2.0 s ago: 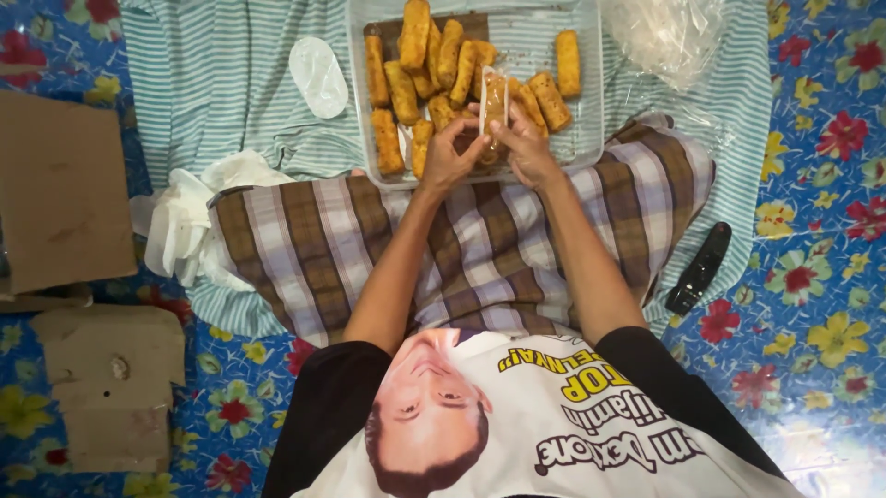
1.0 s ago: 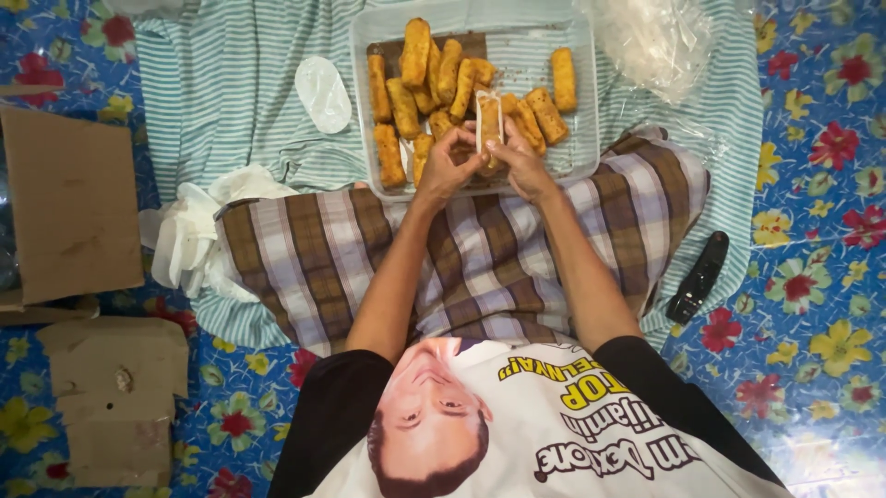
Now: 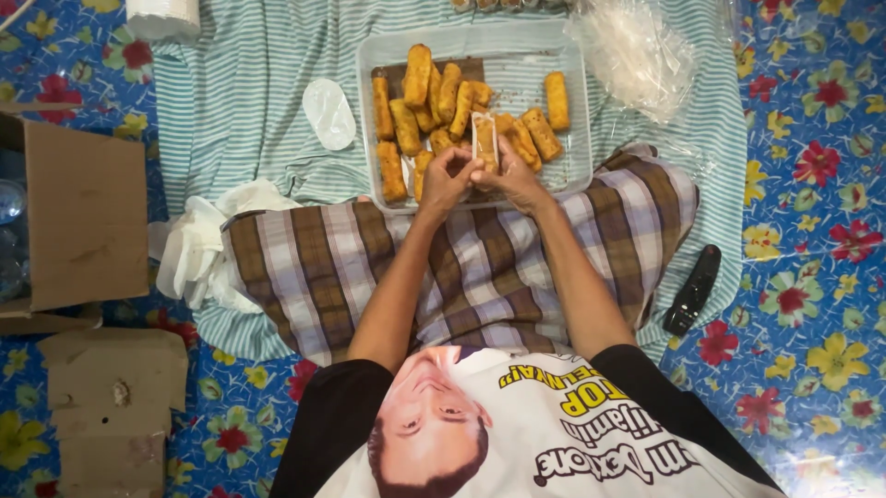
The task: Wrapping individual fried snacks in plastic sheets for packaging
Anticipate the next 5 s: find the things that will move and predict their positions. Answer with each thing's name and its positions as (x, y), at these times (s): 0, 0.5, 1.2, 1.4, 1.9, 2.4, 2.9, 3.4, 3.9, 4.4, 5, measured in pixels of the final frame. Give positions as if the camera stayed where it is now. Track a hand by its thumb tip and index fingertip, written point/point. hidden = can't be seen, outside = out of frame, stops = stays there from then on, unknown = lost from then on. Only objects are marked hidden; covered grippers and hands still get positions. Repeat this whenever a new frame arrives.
fried snack in clear plastic wrapper: (485, 144) (475, 155) (475, 157) (473, 158) (474, 161) (474, 160) (472, 162) (472, 161) (474, 161) (473, 163) (471, 169)
left hand: (483, 161)/(477, 155) (463, 147)/(452, 137) (453, 141)/(451, 129) (452, 145)/(452, 130) (446, 143)/(448, 138) (451, 145)/(453, 136) (436, 143)/(441, 139) (440, 143)/(443, 138) (450, 144)/(449, 138) (471, 154)/(450, 128) (462, 144)/(443, 147)
right hand: (467, 178)/(478, 128) (468, 191)/(471, 136) (467, 188)/(467, 146) (465, 189)/(464, 147) (465, 192)/(463, 151) (464, 192)/(463, 150) (465, 194)/(465, 149) (467, 191)/(467, 148) (469, 191)/(469, 147) (466, 193)/(466, 149) (463, 200)/(460, 154)

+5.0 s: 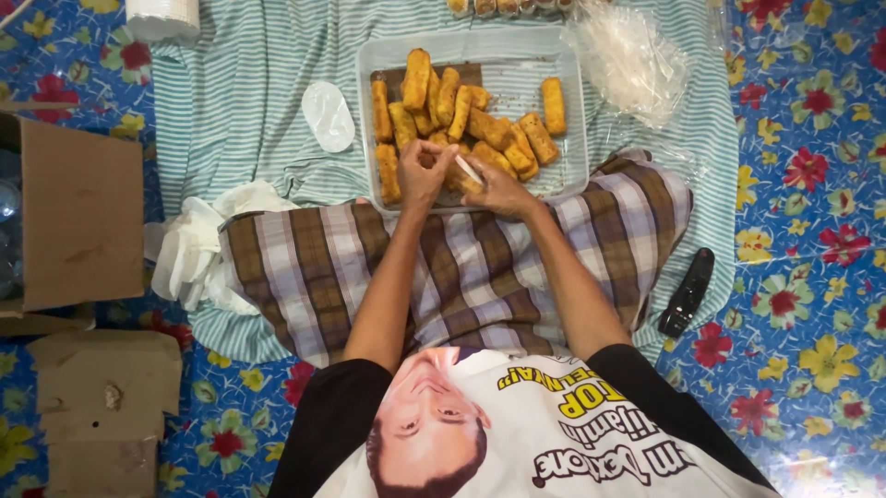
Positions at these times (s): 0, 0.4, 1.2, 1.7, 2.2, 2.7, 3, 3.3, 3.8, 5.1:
left hand: (457, 147)/(439, 149) (448, 147)/(439, 151) (444, 148)/(437, 147) (445, 146)/(447, 137) (443, 147)/(445, 140) (445, 148)/(448, 137) (442, 147)/(447, 141) (443, 148)/(444, 132) (435, 145)/(439, 140) (447, 149)/(450, 139)
right hand: (459, 202)/(456, 157) (457, 202)/(452, 155) (461, 201)/(457, 153) (464, 192)/(467, 142) stops

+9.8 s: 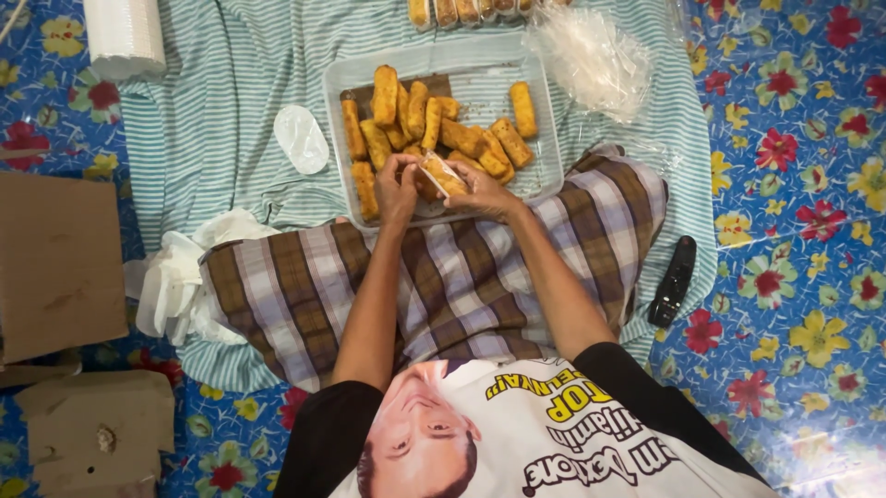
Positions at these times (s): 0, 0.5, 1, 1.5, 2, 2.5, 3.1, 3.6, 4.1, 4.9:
fried snack in clear plastic wrapper: (443, 174) (444, 173) (456, 149) (461, 131) (476, 72) outside outside outside outside outside
left hand: (413, 164)/(417, 159) (411, 161)/(412, 153) (444, 165)/(430, 155) (466, 165)/(453, 142) (480, 99)/(467, 91) outside outside (484, 14)/outside (445, 125)/(432, 90) (417, 141)/(423, 114)
right hand: (442, 208)/(438, 164) (442, 206)/(437, 164) (456, 163)/(459, 140) (467, 150)/(468, 129) (546, 115)/(541, 95) (612, 97)/(589, 80) (615, 93)/(590, 78) (617, 96)/(592, 78) (607, 110)/(578, 127) (432, 172)/(413, 109)

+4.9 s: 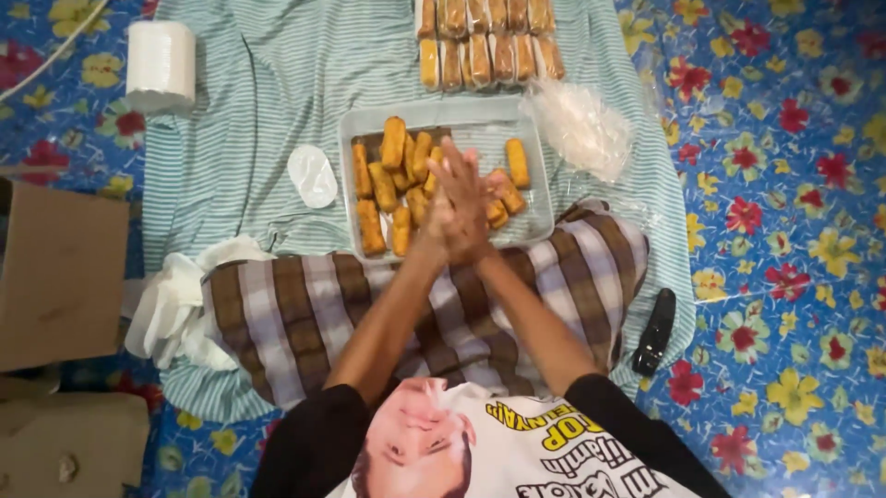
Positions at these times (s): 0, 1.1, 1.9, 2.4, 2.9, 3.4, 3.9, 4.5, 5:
left hand: (428, 190)/(433, 169) (455, 215)/(466, 167) (404, 202)/(457, 169) (409, 192)/(389, 165) (404, 205)/(452, 178) (435, 215)/(424, 190) (412, 211)/(414, 200) (422, 216)/(421, 223) (419, 213)/(419, 210)
right hand: (444, 215)/(430, 162) (459, 180)/(444, 157) (496, 179)/(441, 143) (456, 203)/(432, 147) (454, 195)/(452, 172) (516, 193)/(445, 167) (419, 234)/(436, 191) (446, 221)/(468, 189) (449, 220)/(470, 188)

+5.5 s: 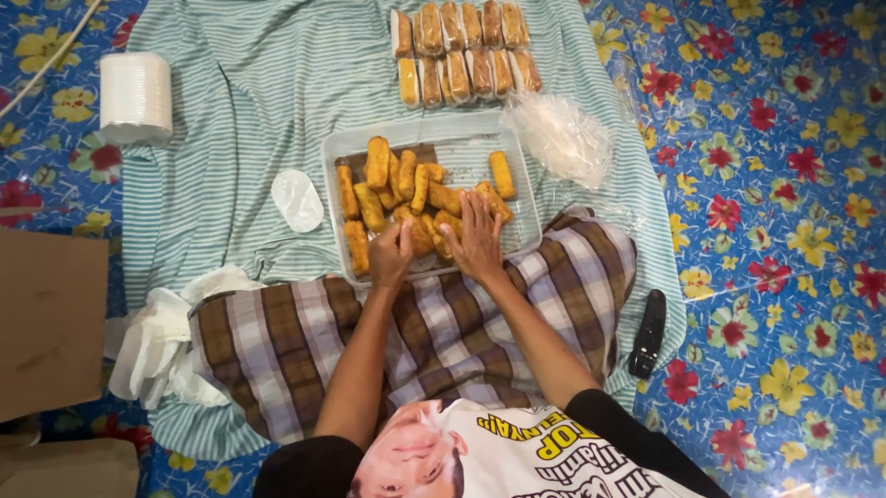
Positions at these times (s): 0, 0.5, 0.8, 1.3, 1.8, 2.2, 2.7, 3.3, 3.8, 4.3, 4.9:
left hand: (409, 222)/(409, 235) (403, 220)/(405, 220) (402, 218)/(404, 216) (407, 222)/(407, 227) (402, 217)/(403, 216) (405, 218)/(405, 222) (398, 216)/(402, 218) (397, 216)/(403, 216) (396, 216)/(403, 226) (396, 217)/(401, 214) (394, 216)/(399, 213)

